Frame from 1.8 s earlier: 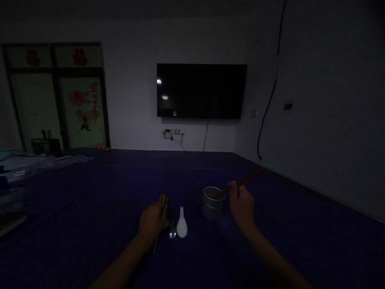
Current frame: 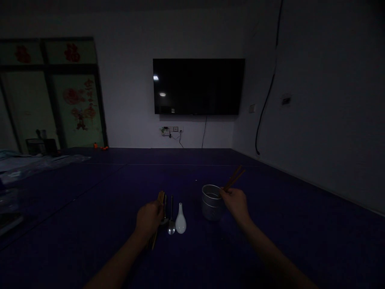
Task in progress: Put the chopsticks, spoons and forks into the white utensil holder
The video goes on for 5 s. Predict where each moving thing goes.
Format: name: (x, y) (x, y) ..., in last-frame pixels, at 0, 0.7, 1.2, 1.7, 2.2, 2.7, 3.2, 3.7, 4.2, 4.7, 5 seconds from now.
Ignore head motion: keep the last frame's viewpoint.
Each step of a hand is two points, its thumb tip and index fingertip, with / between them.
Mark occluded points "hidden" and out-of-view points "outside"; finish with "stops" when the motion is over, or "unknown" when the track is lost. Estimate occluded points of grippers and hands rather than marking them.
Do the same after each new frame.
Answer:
left hand: (162, 207)/(160, 212) (158, 207)/(154, 210) (160, 207)/(156, 209) (160, 209)/(158, 211) (156, 209)/(155, 211) (155, 208)/(149, 211) (154, 208)/(150, 210) (154, 207)/(150, 211) (150, 210)/(150, 212) (153, 209)/(152, 207) (153, 209)/(154, 205)
right hand: (220, 188)/(219, 196) (241, 188)/(242, 178) (177, 237)/(171, 231) (178, 241)/(170, 228) stops

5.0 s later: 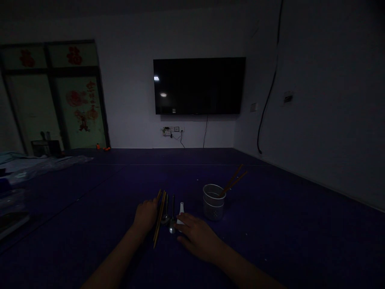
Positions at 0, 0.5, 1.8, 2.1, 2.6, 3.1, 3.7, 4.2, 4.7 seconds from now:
light wooden chopstick pair: (155, 213) (154, 212) (153, 208) (159, 201) (168, 200) (182, 209) (186, 210) (203, 213) (247, 181)
left hand: (155, 209)/(156, 205) (156, 210)/(158, 207) (157, 208)/(158, 199) (161, 203)/(163, 201) (167, 207)/(172, 203) (180, 217)/(182, 217) (183, 219)/(186, 217) (187, 228)/(193, 227) (164, 201)/(164, 204)
right hand: (180, 240)/(172, 228) (180, 241)/(172, 228) (179, 241)/(172, 227) (179, 241)/(172, 227) (179, 241)/(172, 229) (179, 241)/(171, 229) (182, 231)/(181, 226) (193, 211)/(185, 217) (243, 177)/(232, 181)

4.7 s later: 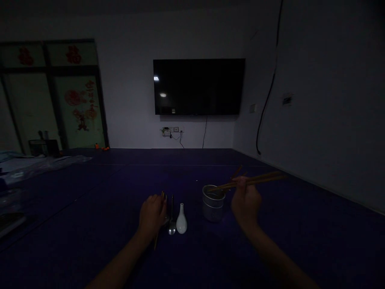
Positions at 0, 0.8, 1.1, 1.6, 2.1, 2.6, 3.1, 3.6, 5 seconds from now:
light wooden chopstick pair: (247, 181) (229, 185) stops
left hand: (164, 201)/(163, 205) (162, 210)/(159, 217) stops
right hand: (242, 178)/(232, 182) (222, 187)/(223, 193) (221, 186)/(222, 186) (225, 181)/(245, 172) (186, 233)/(183, 228) (178, 243)/(170, 225) (177, 243)/(169, 227) stops

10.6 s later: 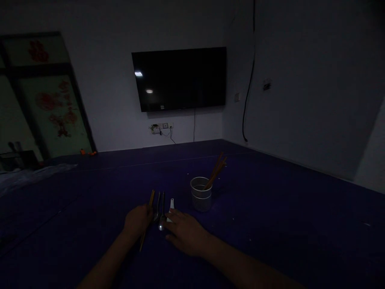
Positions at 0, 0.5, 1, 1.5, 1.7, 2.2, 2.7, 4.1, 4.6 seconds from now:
light wooden chopstick pair: (147, 220) (149, 220) (148, 220) (148, 219) (148, 219) (147, 220) (147, 220) (150, 192) (167, 208)
left hand: (152, 211)/(149, 217) (152, 211)/(149, 216) (152, 211)/(149, 216) (152, 211)/(150, 216) (152, 211)/(150, 215) (151, 211)/(148, 216) (150, 214)/(148, 217) (149, 195)/(150, 200) (166, 210)/(163, 214)
right hand: (167, 240)/(160, 226) (169, 240)/(160, 225) (169, 240)/(161, 225) (168, 240)/(161, 224) (169, 239)/(161, 225) (169, 240)/(161, 225) (169, 240)/(161, 224) (170, 239)/(162, 225) (166, 229)/(169, 213)

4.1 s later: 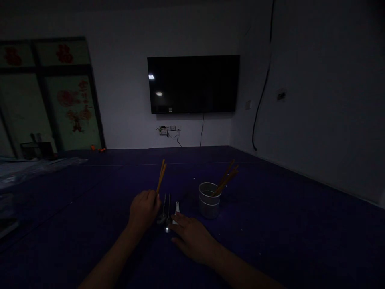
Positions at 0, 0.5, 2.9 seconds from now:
light wooden chopstick pair: (157, 193) (174, 210) (188, 213)
left hand: (156, 196)/(156, 201) (172, 212)/(169, 216) (185, 227)/(185, 227)
right hand: (173, 242)/(166, 227) (172, 231)/(175, 216) (183, 218)/(181, 221)

